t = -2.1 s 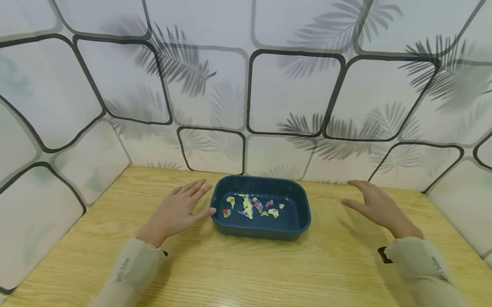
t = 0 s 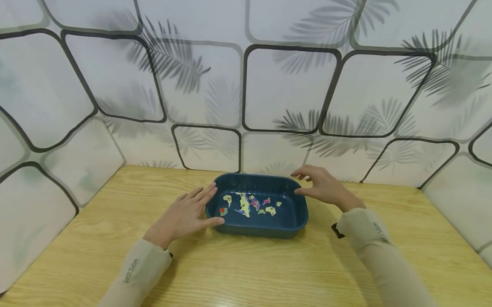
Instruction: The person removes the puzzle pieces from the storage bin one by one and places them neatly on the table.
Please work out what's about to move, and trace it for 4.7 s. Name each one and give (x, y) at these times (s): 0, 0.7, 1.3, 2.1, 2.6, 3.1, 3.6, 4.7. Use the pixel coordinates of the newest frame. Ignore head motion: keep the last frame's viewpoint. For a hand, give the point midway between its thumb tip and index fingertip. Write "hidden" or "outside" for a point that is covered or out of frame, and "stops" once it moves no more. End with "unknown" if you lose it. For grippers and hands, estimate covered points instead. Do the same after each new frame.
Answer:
small pale yellow puzzle piece: (278, 204) (278, 204) (278, 204) (279, 205) (281, 205) (281, 206) (280, 206) (279, 192)
right hand: (292, 184) (281, 194) (278, 203) (277, 204) (282, 203) (281, 206) (281, 207) (280, 193)

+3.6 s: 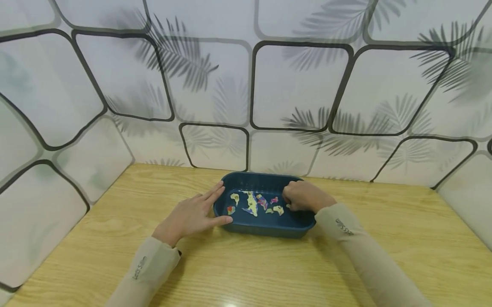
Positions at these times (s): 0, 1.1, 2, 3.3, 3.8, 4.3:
small pale yellow puzzle piece: (288, 206) (287, 191) (310, 189) (329, 201) (326, 205) (326, 205)
right hand: (289, 206) (289, 192) (311, 189) (331, 202) (325, 195) (307, 188)

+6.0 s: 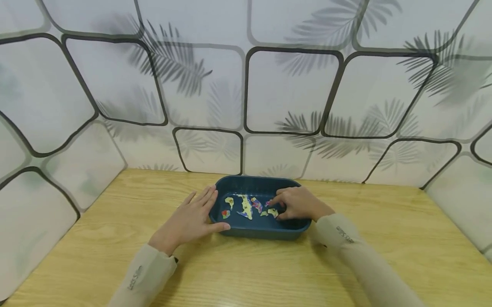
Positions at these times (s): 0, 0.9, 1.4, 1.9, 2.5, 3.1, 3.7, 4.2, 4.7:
larger pale yellow puzzle piece: (273, 212) (274, 213) (273, 209) (277, 205) (286, 200) (304, 194) (321, 193) (330, 194) (333, 200)
right hand: (271, 213) (274, 215) (271, 211) (274, 207) (285, 202) (302, 196) (320, 195) (328, 197) (331, 201)

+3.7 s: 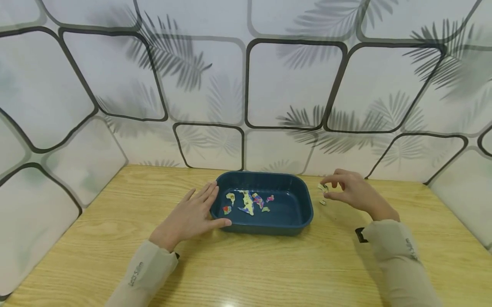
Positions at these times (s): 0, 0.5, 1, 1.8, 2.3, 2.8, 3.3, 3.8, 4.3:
larger pale yellow puzzle piece: (323, 188) (332, 190) (335, 196) (333, 200) stops
right hand: (322, 191) (330, 192) (333, 197) (333, 200) (328, 189) (301, 182) (286, 185) (275, 182) (263, 186)

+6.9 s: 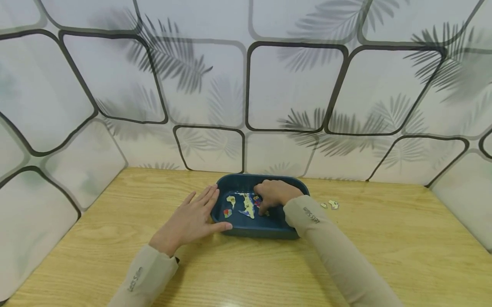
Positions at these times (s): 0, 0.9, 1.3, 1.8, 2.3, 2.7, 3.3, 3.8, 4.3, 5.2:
pink and purple puzzle piece: (258, 203) (259, 198) (262, 191) (269, 187) (278, 185) (287, 184) (300, 184) (309, 188) (317, 190) (345, 200)
right hand: (258, 208) (257, 201) (261, 195) (269, 190) (278, 188) (286, 188) (298, 188) (307, 191) (316, 195) (345, 202)

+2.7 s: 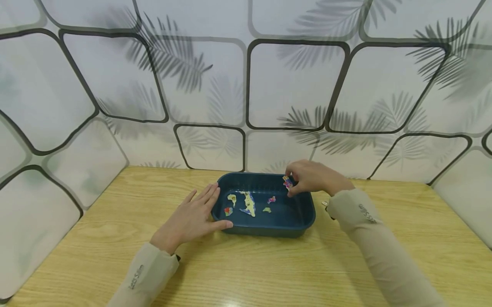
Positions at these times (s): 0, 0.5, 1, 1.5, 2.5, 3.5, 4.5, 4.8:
pink and purple puzzle piece: (288, 182) (301, 183) (309, 187) (318, 189) (346, 198) (346, 203) stops
right hand: (287, 186) (299, 186) (307, 189) (316, 193) (346, 200) (332, 187) (281, 187) (273, 189)

